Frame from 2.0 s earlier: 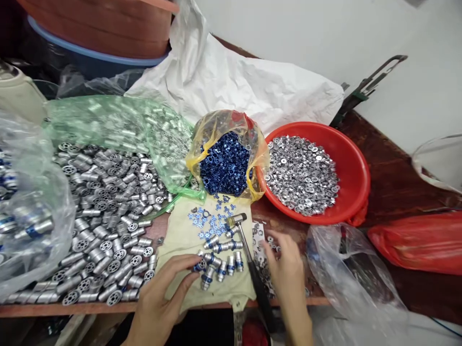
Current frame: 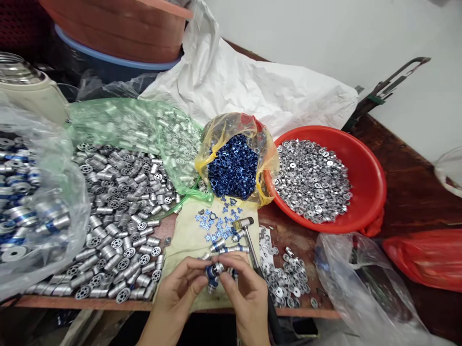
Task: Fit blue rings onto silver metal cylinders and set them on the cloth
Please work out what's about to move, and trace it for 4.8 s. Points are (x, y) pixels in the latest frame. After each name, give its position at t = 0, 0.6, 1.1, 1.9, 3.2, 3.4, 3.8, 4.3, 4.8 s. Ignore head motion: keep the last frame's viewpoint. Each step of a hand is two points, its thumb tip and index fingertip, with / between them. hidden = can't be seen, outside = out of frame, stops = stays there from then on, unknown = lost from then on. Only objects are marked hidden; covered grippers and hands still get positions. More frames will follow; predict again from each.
silver metal cylinder with blue band: (213, 272) (214, 278) (220, 303) (213, 274) (197, 256) stops
blue ring: hidden hidden hidden hidden hidden hidden hidden (242, 262) (214, 268)
left hand: (207, 274)/(211, 267) (203, 279)/(212, 277) (206, 282)/(214, 276) (211, 278)/(216, 266) (187, 242)/(189, 229) (166, 204)/(170, 197) (166, 201)/(169, 199) (165, 205)/(172, 206) (198, 269)/(194, 261)
right hand: (222, 272)/(217, 262) (223, 277)/(217, 270) (210, 317)/(219, 302) (241, 275)/(235, 264) (232, 208)/(229, 208) (230, 199)/(229, 202) (237, 223)/(235, 224) (247, 266)/(243, 260) (225, 276)/(220, 266)

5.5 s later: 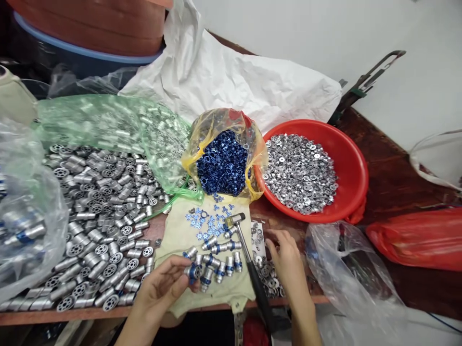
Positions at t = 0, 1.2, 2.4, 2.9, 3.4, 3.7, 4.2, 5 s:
silver metal cylinder: (193, 273) (203, 264) (212, 300) (204, 281) (202, 274) stops
blue ring: (194, 273) (204, 264) (212, 301) (207, 292) (203, 282) (200, 277) stops
left hand: (189, 272)/(192, 268) (199, 263)/(200, 260) (202, 287)/(211, 276) (207, 281)/(207, 273) (206, 275)/(207, 267) (206, 279)/(209, 268) stops
right hand: (271, 241)/(267, 235) (242, 259)/(238, 249) (205, 309)/(208, 296) (266, 241)/(264, 237) (221, 270)/(214, 261) (214, 271)/(211, 272) (217, 272)/(211, 265) (217, 276)/(206, 268)

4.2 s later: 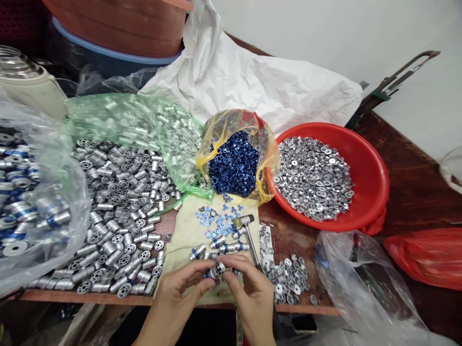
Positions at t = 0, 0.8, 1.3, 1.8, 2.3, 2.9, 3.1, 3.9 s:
silver metal cylinder: hidden hidden hidden hidden hidden (213, 277) (210, 268) (210, 266)
blue ring: hidden hidden hidden hidden hidden (215, 276) (211, 267) (210, 266)
left hand: (214, 277)/(217, 266) (214, 279)/(217, 268) (198, 263)/(199, 256) (166, 199)/(168, 199) (193, 267)/(206, 239) (200, 282)/(217, 265) (204, 276)/(215, 255) (206, 268)/(210, 256)
right hand: (226, 271)/(221, 263) (226, 275)/(217, 266) (215, 255)/(218, 233) (231, 198)/(231, 202) (205, 274)/(197, 258) (226, 282)/(221, 268) (264, 255)/(258, 250) (224, 269)/(219, 257)

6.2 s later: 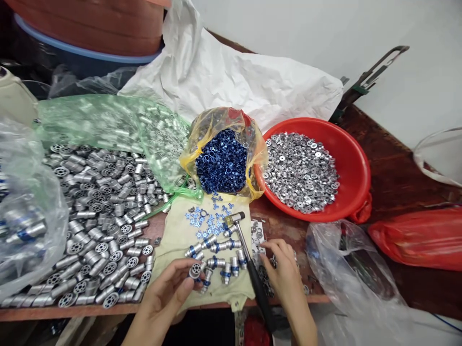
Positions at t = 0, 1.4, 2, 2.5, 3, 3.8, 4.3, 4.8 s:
silver metal cylinder: (195, 272) (178, 252) (194, 264) (194, 267) (194, 279) hidden hidden hidden
silver metal cylinder: hidden hidden hidden hidden hidden hidden (171, 251) (199, 275)
blue ring: hidden (178, 256) (192, 265) (191, 269) hidden hidden hidden hidden
blue ring: hidden hidden hidden hidden hidden hidden (212, 267) (203, 274)
left hand: (195, 272)/(201, 265) (177, 254)/(182, 247) (191, 272)/(198, 258) (193, 274)/(198, 260) (193, 282)/(197, 280) (148, 202)/(155, 201) (170, 249)/(172, 240) (192, 278)/(207, 266)
right hand: (263, 252)/(258, 248) (207, 279)/(195, 264) (212, 263)/(206, 256) (209, 275)/(200, 264) (194, 289)/(192, 266) (211, 209)/(206, 212) (217, 271)/(212, 269) (205, 279)/(204, 274)

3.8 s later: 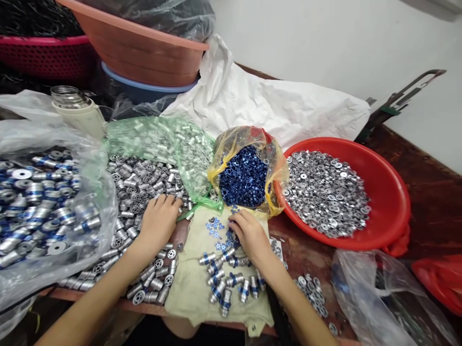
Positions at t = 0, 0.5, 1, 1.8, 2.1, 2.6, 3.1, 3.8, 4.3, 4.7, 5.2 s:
silver metal cylinder: hidden (195, 257) (221, 286) (225, 283) (218, 270) (222, 279) (225, 280) (243, 304) (224, 280) stops
blue ring: hidden (234, 279) (224, 286) (225, 283) (218, 269) (221, 279) (224, 281) (245, 299) (231, 290) (221, 283) (220, 282)
left hand: (176, 207)/(181, 207) (194, 255)/(196, 247) (212, 289)/(228, 278) (224, 287)/(224, 283) (221, 274)/(225, 268) (216, 286)/(222, 273) (218, 286)/(225, 276) (216, 305)/(238, 293) (225, 286)/(231, 274) (225, 287)/(229, 280) (223, 284)/(229, 273)
right hand: (232, 221)/(227, 223) (238, 285)/(235, 282) (226, 291)/(226, 286) (289, 271)/(282, 266) (243, 279)/(237, 260) (231, 278)/(229, 271) (231, 280)/(231, 273) (237, 315)/(240, 295) (274, 268)/(270, 259) (239, 277)/(235, 273) (235, 277)/(232, 271)

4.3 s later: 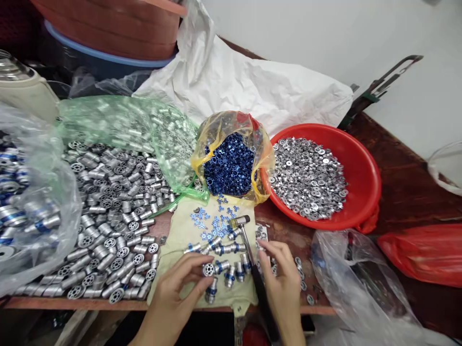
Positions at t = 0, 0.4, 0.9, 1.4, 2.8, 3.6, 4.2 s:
silver metal cylinder: hidden hidden hidden hidden hidden (182, 238) (199, 269)
blue ring: (215, 278) (204, 273) (204, 272) (202, 274) hidden hidden hidden
blue ring: hidden hidden hidden hidden hidden (212, 233) (201, 270)
left hand: (209, 275)/(215, 263) (209, 277)/(213, 270) (207, 273)/(212, 263) (206, 274)/(211, 264) (154, 202)/(162, 201) (179, 243)/(183, 239) (194, 273)/(203, 253)
right hand: (258, 252)/(255, 245) (222, 265)/(219, 262) (218, 266)/(215, 260) (219, 269)/(211, 264) (217, 211)/(210, 201) (216, 239)/(208, 232) (212, 280)/(202, 265)

